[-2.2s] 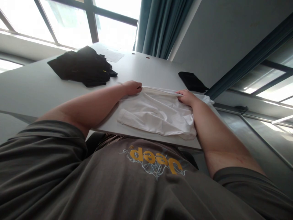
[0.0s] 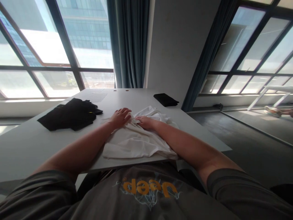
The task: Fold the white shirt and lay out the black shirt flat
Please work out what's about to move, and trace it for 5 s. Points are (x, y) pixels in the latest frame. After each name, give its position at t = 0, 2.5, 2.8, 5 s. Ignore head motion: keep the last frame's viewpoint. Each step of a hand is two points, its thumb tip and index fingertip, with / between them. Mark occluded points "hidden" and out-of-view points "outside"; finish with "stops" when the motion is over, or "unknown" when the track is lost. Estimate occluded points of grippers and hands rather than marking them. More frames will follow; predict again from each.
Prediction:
white shirt: (141, 134) (137, 131) (137, 131) (135, 129)
left hand: (129, 116)/(131, 114) (124, 119)/(123, 118) (122, 121)/(123, 118) (97, 108)/(94, 106)
right hand: (135, 125)/(131, 124) (140, 121)/(134, 123) (140, 121)/(134, 123) unknown

